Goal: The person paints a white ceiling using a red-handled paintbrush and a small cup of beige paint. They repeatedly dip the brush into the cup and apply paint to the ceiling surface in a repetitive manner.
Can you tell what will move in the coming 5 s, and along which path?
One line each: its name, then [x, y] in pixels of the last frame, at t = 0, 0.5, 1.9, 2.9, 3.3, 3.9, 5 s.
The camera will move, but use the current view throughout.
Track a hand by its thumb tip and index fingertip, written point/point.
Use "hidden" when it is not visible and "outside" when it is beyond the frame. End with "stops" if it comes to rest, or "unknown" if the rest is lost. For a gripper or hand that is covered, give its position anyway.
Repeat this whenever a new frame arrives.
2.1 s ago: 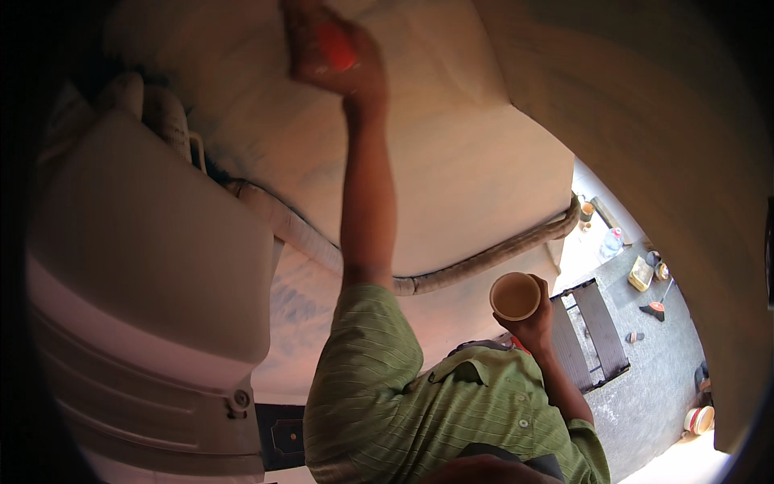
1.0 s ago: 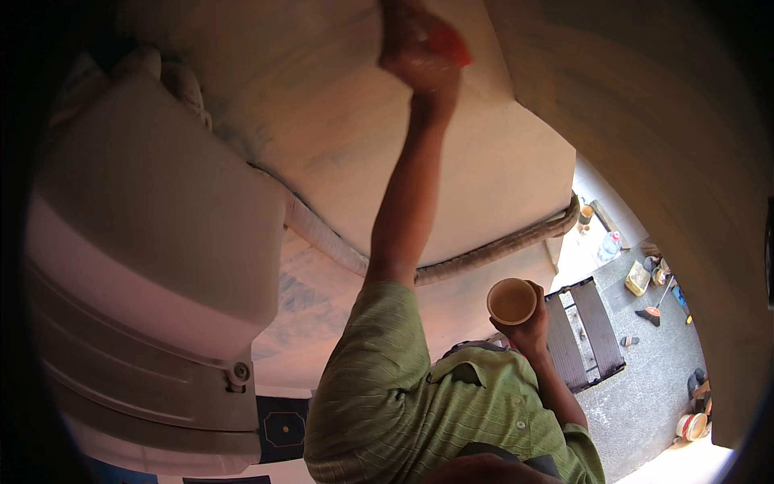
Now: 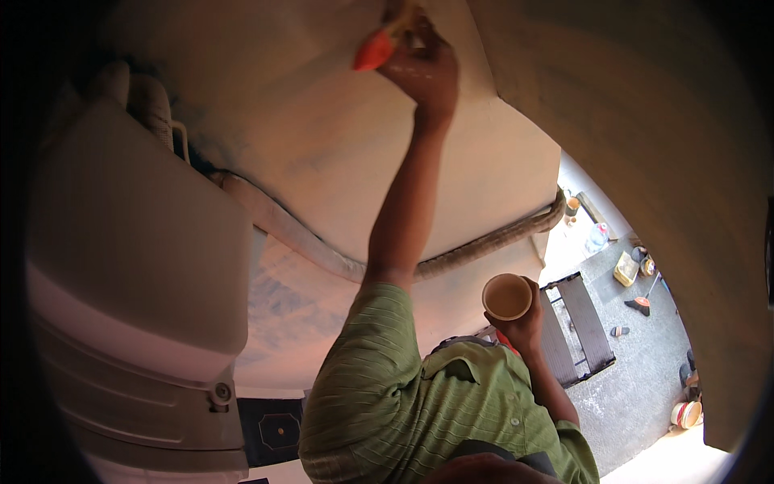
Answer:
red-handled paintbrush: [394, 29] [225, 150] [272, 128] [259, 165] [447, 108] [362, 137] [339, 165]
small cup of beige paint: [507, 296] [484, 302] [484, 312] [487, 313] [500, 311] stops
left hand: [414, 19]/[394, 4] [225, 139]/[220, 138] [267, 102]/[246, 89] [266, 145]/[249, 141] [460, 84]/[446, 72] [355, 102]/[340, 87] [344, 146]/[332, 146]
right hand: [486, 313]/[517, 279] [468, 319]/[493, 280] [467, 330]/[491, 290] [470, 331]/[494, 292] [481, 326]/[507, 291] stops

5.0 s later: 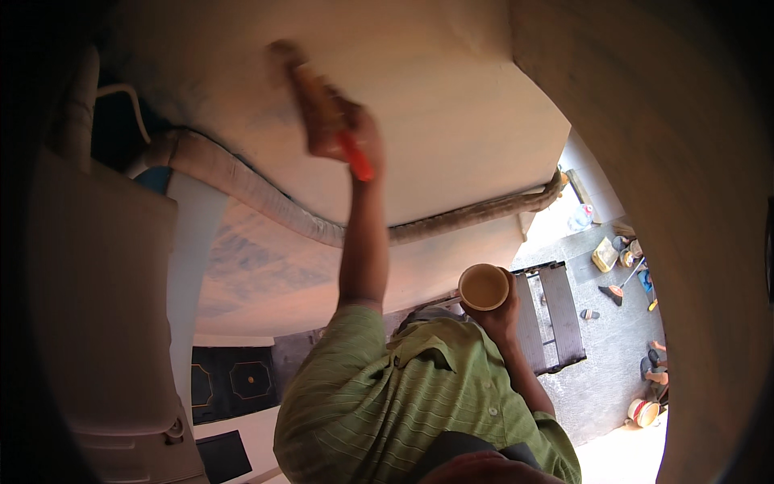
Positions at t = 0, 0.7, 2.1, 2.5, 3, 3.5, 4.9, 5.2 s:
red-handled paintbrush: [323, 111] [227, 170] [423, 119] [292, 183] [453, 231] [461, 242] [448, 274] [450, 269]
small cup of beige paint: [484, 287] [483, 279] [495, 290] [485, 277] [466, 272] [467, 267] [478, 245] [480, 244]
left hand: [331, 92]/[317, 90] [243, 138]/[236, 145] [436, 98]/[424, 86] [323, 174]/[315, 159] [457, 259]/[454, 247] [454, 265]/[451, 248] [447, 281]/[473, 260] [450, 278]/[478, 261]
right hand: [461, 301]/[494, 267] [460, 295]/[494, 260] [472, 303]/[508, 271] [462, 291]/[496, 255] [443, 282]/[476, 242] [440, 275]/[472, 237] [449, 263]/[487, 222] unknown

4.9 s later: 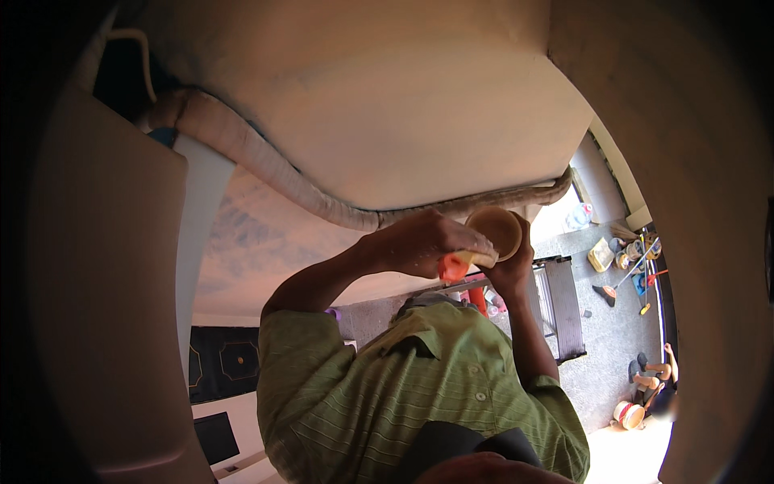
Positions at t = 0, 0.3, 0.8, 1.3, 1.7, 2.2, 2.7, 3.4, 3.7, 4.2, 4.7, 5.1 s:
red-handled paintbrush: [467, 260] [470, 255] [478, 243] [379, 195] [260, 181] [452, 101] [296, 161] [527, 107] [321, 156] [448, 119] [369, 117] [311, 142]
small cup of beige paint: [493, 234] [496, 232] [500, 230] [498, 227] [491, 228] [512, 247] [509, 250] [524, 263] [513, 258] [515, 270] [522, 261] [516, 258]
left hand: [465, 267]/[493, 247] [469, 264]/[500, 249] [469, 248]/[502, 242] [416, 193]/[430, 174] [273, 144]/[253, 142] [448, 84]/[431, 61] [300, 127]/[278, 118] [512, 88]/[515, 59] [323, 125]/[306, 119] [441, 101]/[431, 84] [391, 102]/[377, 92] [317, 127]/[307, 127]

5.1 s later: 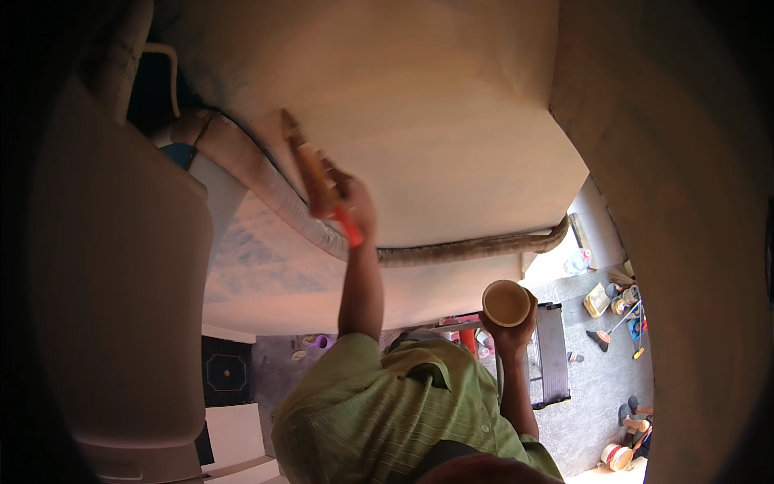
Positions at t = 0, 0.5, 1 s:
red-handled paintbrush: [319, 179] [437, 162] [230, 155]
left hand: [326, 165]/[317, 163] [459, 136]/[446, 126] [226, 119]/[197, 124]
right hand: [481, 314]/[517, 288] [496, 311]/[534, 290] [482, 306]/[517, 278]

